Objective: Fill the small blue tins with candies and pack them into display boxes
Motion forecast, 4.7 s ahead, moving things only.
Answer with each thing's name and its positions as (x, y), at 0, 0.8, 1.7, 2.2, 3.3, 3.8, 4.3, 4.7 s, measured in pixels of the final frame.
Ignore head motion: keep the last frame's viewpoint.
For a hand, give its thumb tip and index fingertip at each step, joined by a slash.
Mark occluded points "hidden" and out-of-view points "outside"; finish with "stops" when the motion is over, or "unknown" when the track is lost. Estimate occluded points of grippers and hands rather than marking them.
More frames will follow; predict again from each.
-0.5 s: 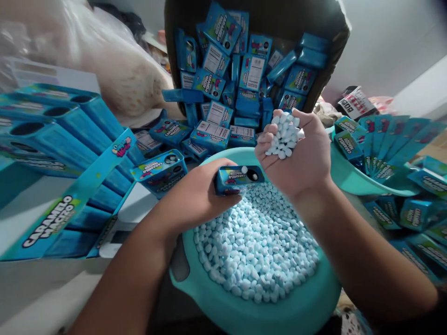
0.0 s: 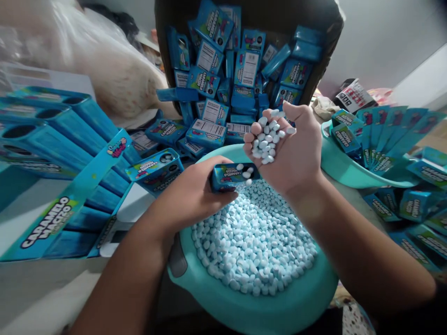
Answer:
small blue candy tin: (235, 175) (233, 174) (223, 169) (220, 163) (215, 159) stops
handful of pale blue candies: (271, 135) (259, 145) hidden hidden hidden hidden hidden hidden
handful of pale blue candies: hidden hidden hidden hidden hidden hidden (232, 204) (259, 172)
left hand: (236, 193)/(238, 175) (236, 191)/(237, 171) (239, 181)/(230, 162) (237, 177)/(227, 157) (235, 171)/(220, 149) stops

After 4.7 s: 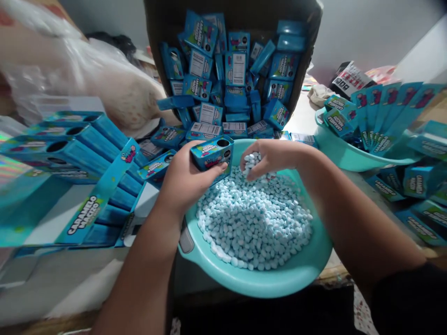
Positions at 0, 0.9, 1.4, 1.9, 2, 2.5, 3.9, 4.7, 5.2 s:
small blue candy tin: (212, 154) (229, 174) (229, 173) (230, 174) (230, 174) (232, 175) (228, 174) (214, 161) (217, 164)
handful of pale blue candies: (251, 164) (249, 132) (244, 138) (246, 132) (246, 132) (245, 143) (241, 163) hidden hidden
left hand: (229, 166)/(215, 148) (235, 186)/(231, 166) (235, 185)/(230, 164) (236, 186)/(230, 165) (236, 187)/(231, 165) (236, 189)/(232, 166) (236, 186)/(235, 160) (227, 170)/(217, 147) (227, 170)/(223, 154)
right hand: (248, 184)/(244, 177) (235, 115)/(242, 121) (230, 117)/(239, 124) (231, 117)/(238, 118) (231, 118)/(239, 119) (231, 126)/(239, 126) (239, 117)/(241, 138) (223, 148)/(216, 147) (232, 150)/(228, 150)

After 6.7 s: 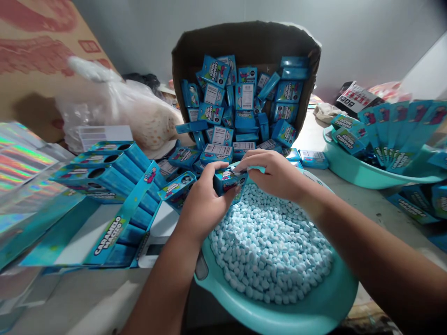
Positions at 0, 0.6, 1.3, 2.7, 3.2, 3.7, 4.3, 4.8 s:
small blue candy tin: (228, 180) (230, 179) (231, 179) (68, 217) outside (161, 209) stops
small blue candy tin: (177, 189) (177, 189) (177, 189) (177, 189) (167, 178) (296, 227) (288, 224) (282, 222)
left hand: (238, 187)/(228, 166) (239, 188)/(230, 167) (239, 187)/(231, 167) (112, 229)/(54, 193) outside (164, 209)/(155, 191) (274, 184)/(273, 197) (259, 178)/(270, 193)
right hand: (251, 172)/(234, 176) (245, 168)/(239, 169) (243, 160)/(246, 175) (224, 173)/(221, 164) (175, 181)/(182, 161) (273, 188)/(276, 174) (267, 193)/(265, 194) (265, 197)/(259, 189)

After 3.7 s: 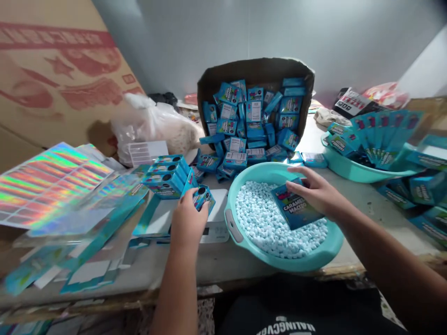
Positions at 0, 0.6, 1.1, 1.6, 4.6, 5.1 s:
small blue candy tin: (298, 204) (294, 204) (290, 204) (290, 201) (284, 196) (285, 197)
left hand: (206, 198)/(198, 187) (282, 178)/(281, 188) (270, 175)/(279, 186) (272, 177)/(277, 184) unknown
right hand: (282, 180)/(283, 171) (277, 185)/(275, 186) (276, 188)/(271, 183) (278, 183)/(271, 177) (281, 181)/(285, 169) (281, 180)/(285, 169)

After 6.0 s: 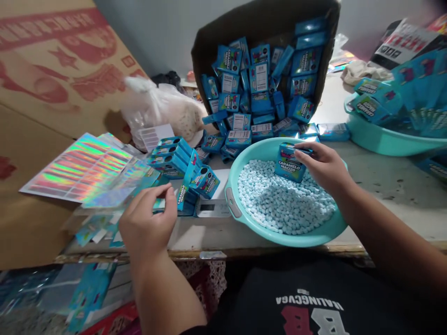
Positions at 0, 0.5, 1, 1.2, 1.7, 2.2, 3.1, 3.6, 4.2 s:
small blue candy tin: (204, 181) (204, 182) (197, 178) (155, 166) (163, 166) (158, 166) (161, 176) stops
small blue candy tin: (291, 162) (291, 164) (290, 166) (290, 167) (246, 139) (203, 164) (211, 175) stops
left hand: (172, 192)/(174, 186) (194, 184)/(190, 172) (190, 183)/(192, 160) (147, 175)/(160, 152) (150, 174)/(166, 156) (146, 173)/(162, 157) (137, 214)/(138, 207) (164, 229)/(138, 229) (165, 233)/(150, 233)
right hand: (295, 152)/(293, 149) (293, 154)/(292, 151) (291, 156)/(289, 154) (291, 156)/(289, 154) (251, 140)/(255, 139) (203, 174)/(210, 169) (258, 178)/(256, 169) (273, 193)/(269, 193) (226, 156)/(225, 155)

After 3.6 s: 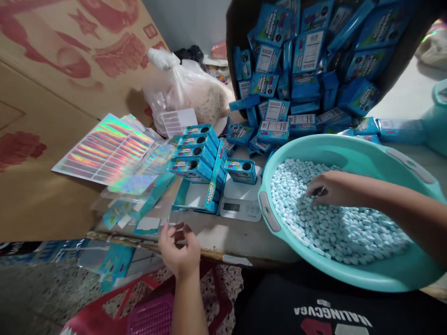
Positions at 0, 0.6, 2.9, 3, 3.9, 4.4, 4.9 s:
left hand: (187, 225)/(162, 222) (187, 228)/(171, 225) (184, 232)/(181, 228) (184, 232)/(182, 228) (185, 235)/(188, 229) (184, 236)/(188, 230) (187, 232)/(188, 229)
right hand: (312, 201)/(306, 201) (266, 153)/(265, 152) (287, 186)/(287, 190) (267, 160)/(264, 159) (240, 174)/(242, 182) (243, 173)/(247, 179) (248, 166)/(238, 168)

